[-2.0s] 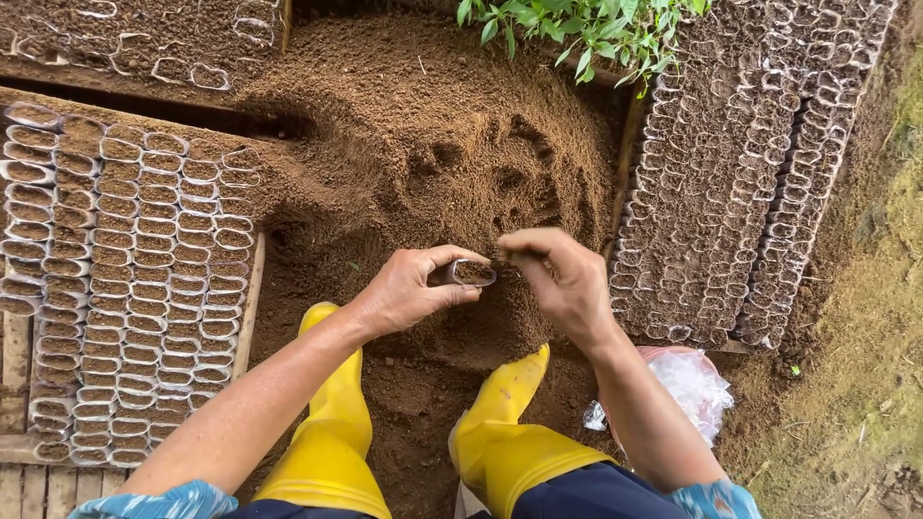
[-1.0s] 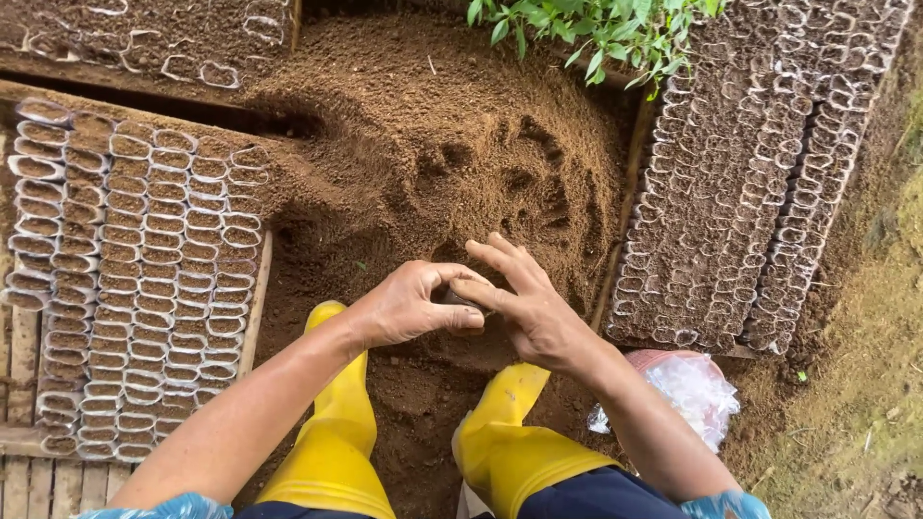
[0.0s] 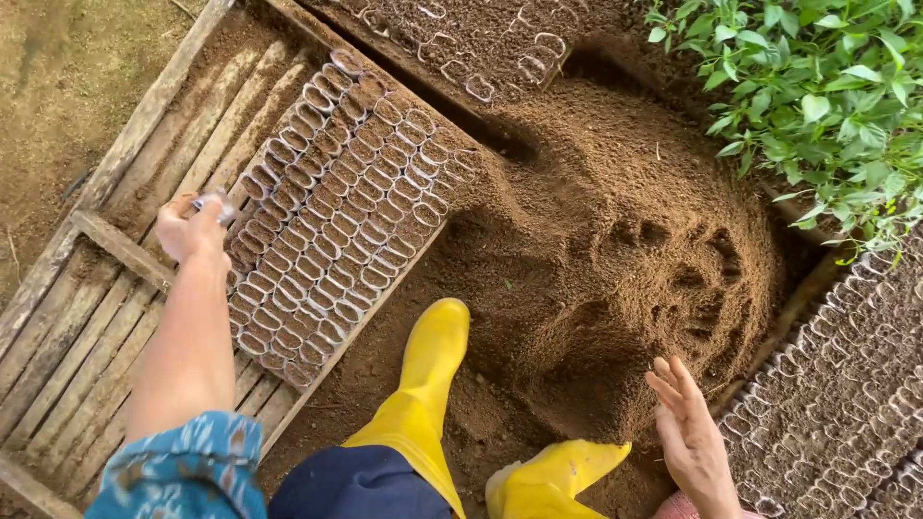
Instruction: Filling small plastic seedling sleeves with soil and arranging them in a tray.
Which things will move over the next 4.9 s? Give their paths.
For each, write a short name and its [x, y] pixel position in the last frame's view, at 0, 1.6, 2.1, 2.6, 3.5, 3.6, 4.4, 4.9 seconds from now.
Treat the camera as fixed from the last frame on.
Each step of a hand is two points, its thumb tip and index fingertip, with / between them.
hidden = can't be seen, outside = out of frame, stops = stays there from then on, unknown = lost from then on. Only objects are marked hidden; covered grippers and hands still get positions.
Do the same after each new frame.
soil-filled plastic sleeve: [215, 208] hidden hidden hidden hidden hidden [288, 201] [288, 201]
empty translucent plastic sleeve: hidden hidden hidden hidden [674, 402] [654, 356] [605, 356] [652, 348]
small clear plastic seedling sleeve: hidden hidden hidden hidden [682, 405] [664, 365] [614, 368] [667, 367]
left hand: [217, 202]/[190, 196] [202, 183]/[196, 167] unknown
right hand: [664, 411]/[679, 352] [703, 411]/[688, 392] [648, 456]/[654, 437] outside [689, 404]/[691, 393] [669, 360]/[668, 347] [623, 360]/[622, 334] [673, 362]/[667, 353]

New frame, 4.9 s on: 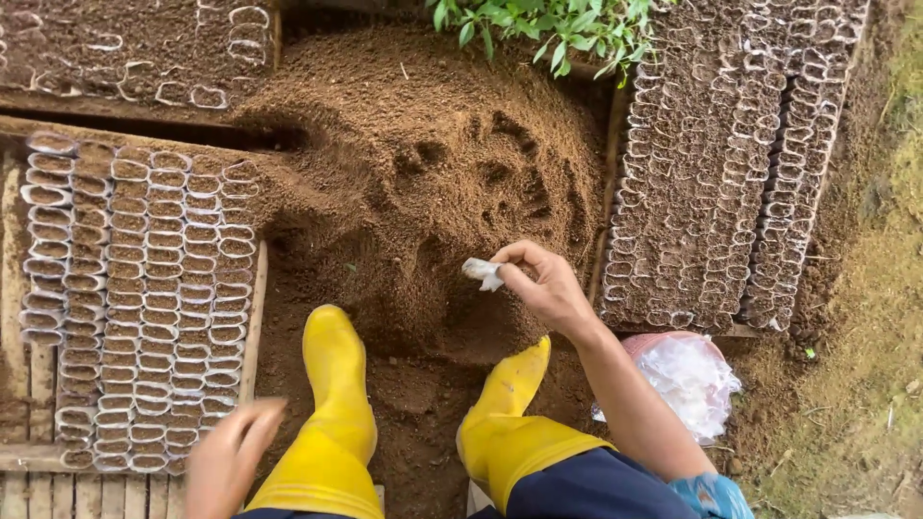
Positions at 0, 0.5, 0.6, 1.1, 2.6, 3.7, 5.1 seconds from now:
empty translucent plastic sleeve: [477, 270] [501, 250] [485, 259] [493, 241] [499, 246] [486, 250] [478, 242]
small clear plastic seedling sleeve: [490, 281] [512, 263] [498, 272] [497, 255] [576, 233] stops
left hand: [276, 422]/[283, 411] [205, 455]/[210, 406] [267, 371]/[281, 324] [492, 232]/[497, 218] [343, 222]/[315, 248] [479, 263]/[473, 247] [467, 269]/[467, 253]
right hand: [500, 271]/[492, 267] [518, 255]/[508, 246] [509, 261]/[498, 254] [512, 244]/[501, 237] [509, 258]/[508, 255] [484, 262]/[484, 261] [487, 263]/[478, 263]

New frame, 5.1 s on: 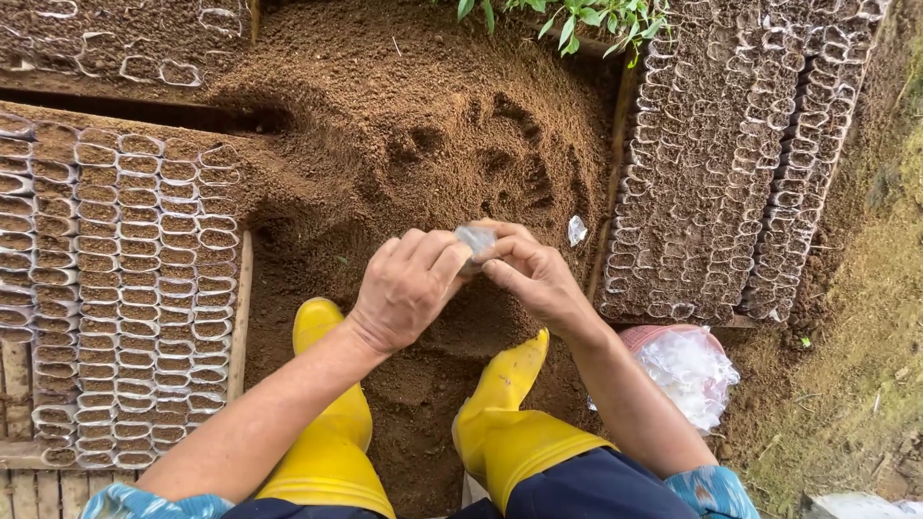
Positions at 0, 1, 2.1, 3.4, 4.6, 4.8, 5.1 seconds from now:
empty translucent plastic sleeve: [475, 241] [464, 279] [462, 229] [678, 309] hidden hidden hidden
small clear plastic seedling sleeve: [577, 231] [577, 231] [577, 231] [577, 231] [570, 232] [512, 243] [463, 237]
left hand: [463, 269]/[463, 254] [457, 285]/[461, 268] [447, 249]/[455, 248] [417, 241]/[432, 188] [450, 257]/[473, 231] [478, 259]/[483, 225] [469, 252]/[456, 230]
right hand: [485, 265]/[474, 265] [478, 278]/[476, 271] [501, 249]/[482, 220] [697, 328]/[690, 317] [568, 234]/[564, 222] [518, 231]/[504, 226] [478, 233]/[465, 229]

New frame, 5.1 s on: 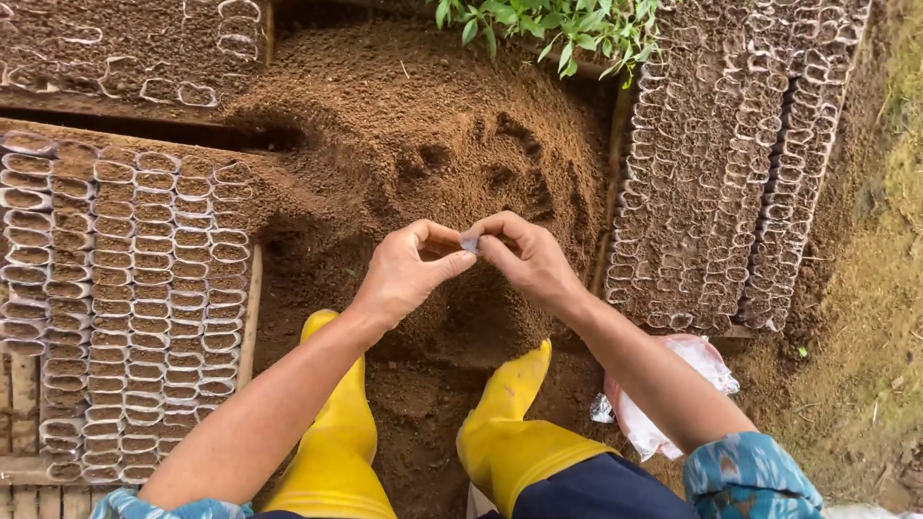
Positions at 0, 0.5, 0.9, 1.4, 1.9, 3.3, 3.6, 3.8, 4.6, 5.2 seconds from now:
small clear plastic seedling sleeve: [470, 242] [477, 250] [481, 250] [472, 251] [481, 259] [478, 258] [464, 267] [466, 262] [470, 276] [461, 247]
left hand: [474, 258]/[461, 238] [473, 263]/[463, 251] [459, 265]/[454, 260] [473, 257]/[465, 244] [466, 254]/[463, 261] [446, 254]/[454, 248] [442, 251]/[452, 249] [447, 259]/[459, 247] [456, 285]/[449, 281] [431, 257]/[437, 258]
right hand: [482, 240]/[470, 236] [489, 246]/[477, 240] [498, 247]/[486, 228] [490, 249]/[484, 245] [489, 245]/[479, 249] [496, 245]/[490, 248] [477, 276]/[458, 266] [477, 270]/[466, 266] [482, 269]/[468, 271] [478, 264]/[470, 232]

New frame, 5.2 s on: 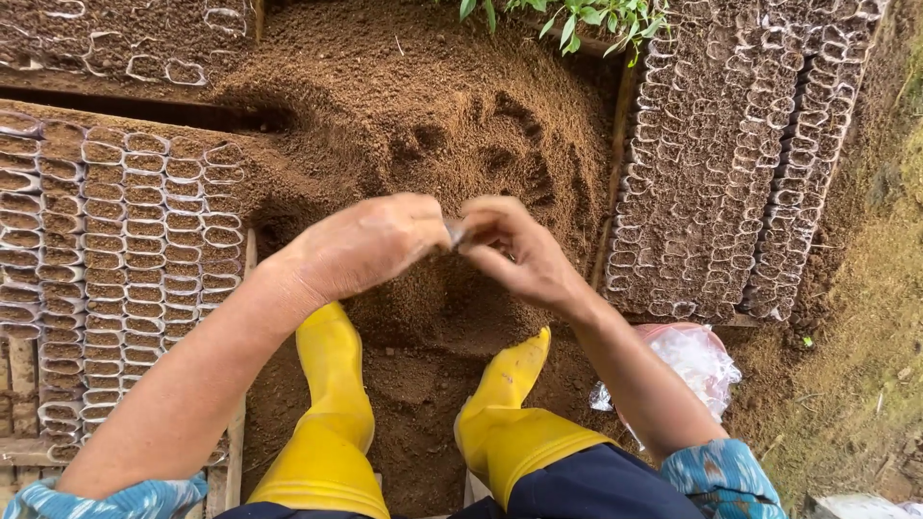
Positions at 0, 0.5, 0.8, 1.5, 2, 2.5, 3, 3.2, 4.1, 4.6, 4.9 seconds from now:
small clear plastic seedling sleeve: [454, 232] [367, 191] [335, 203] [367, 179] [442, 199] [463, 197] [460, 194] [460, 195] [453, 190] stops
left hand: [428, 242]/[435, 244] [360, 216]/[365, 209] [333, 227]/[336, 220] [356, 200]/[368, 192] [419, 211]/[426, 214] [443, 211]/[451, 212] [447, 201]/[447, 204] [444, 196]/[442, 205] [435, 205]/[447, 210] [430, 200]/[434, 209] [425, 191]/[423, 211]
right hand: [476, 250]/[468, 217] [313, 252]/[299, 261] [303, 203]/[260, 218] [424, 305]/[411, 323] [517, 204]/[477, 213] [535, 162]/[493, 174] [481, 173]/[457, 170] [531, 173]/[508, 153] [506, 148]/[475, 174] [545, 150]/[548, 132] [535, 173]/[516, 177]

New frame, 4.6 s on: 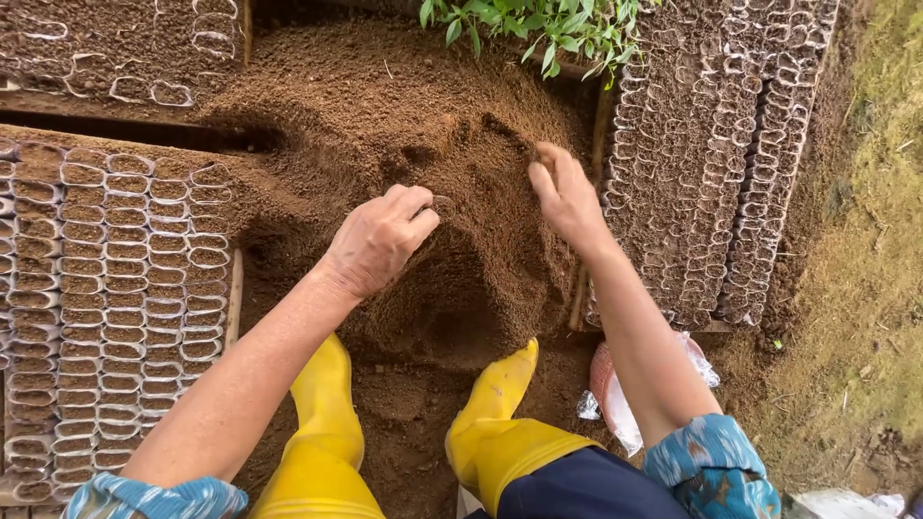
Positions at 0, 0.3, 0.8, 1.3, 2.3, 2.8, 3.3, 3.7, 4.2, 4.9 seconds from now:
small clear plastic seedling sleeve: [437, 208] [435, 205] [429, 210] [431, 210] [440, 244] [438, 217] [450, 239] [447, 237] [448, 228] [427, 209]
left hand: [417, 215]/[422, 224] [413, 206]/[411, 226] [413, 210]/[415, 220] [435, 228]/[418, 164] [435, 223]/[457, 215] [430, 209]/[446, 188] [442, 231]/[462, 214] [446, 248]/[461, 218] [461, 255]/[470, 209] [448, 239]/[453, 189]
right hand: [528, 166]/[530, 149] [519, 187]/[500, 191] [462, 225]/[432, 208] [455, 212]/[447, 210] [467, 229]/[448, 223] [461, 236]/[461, 223] [465, 234]/[451, 216] [488, 214]/[475, 208] [477, 250]/[458, 205] [455, 348]/[436, 341]

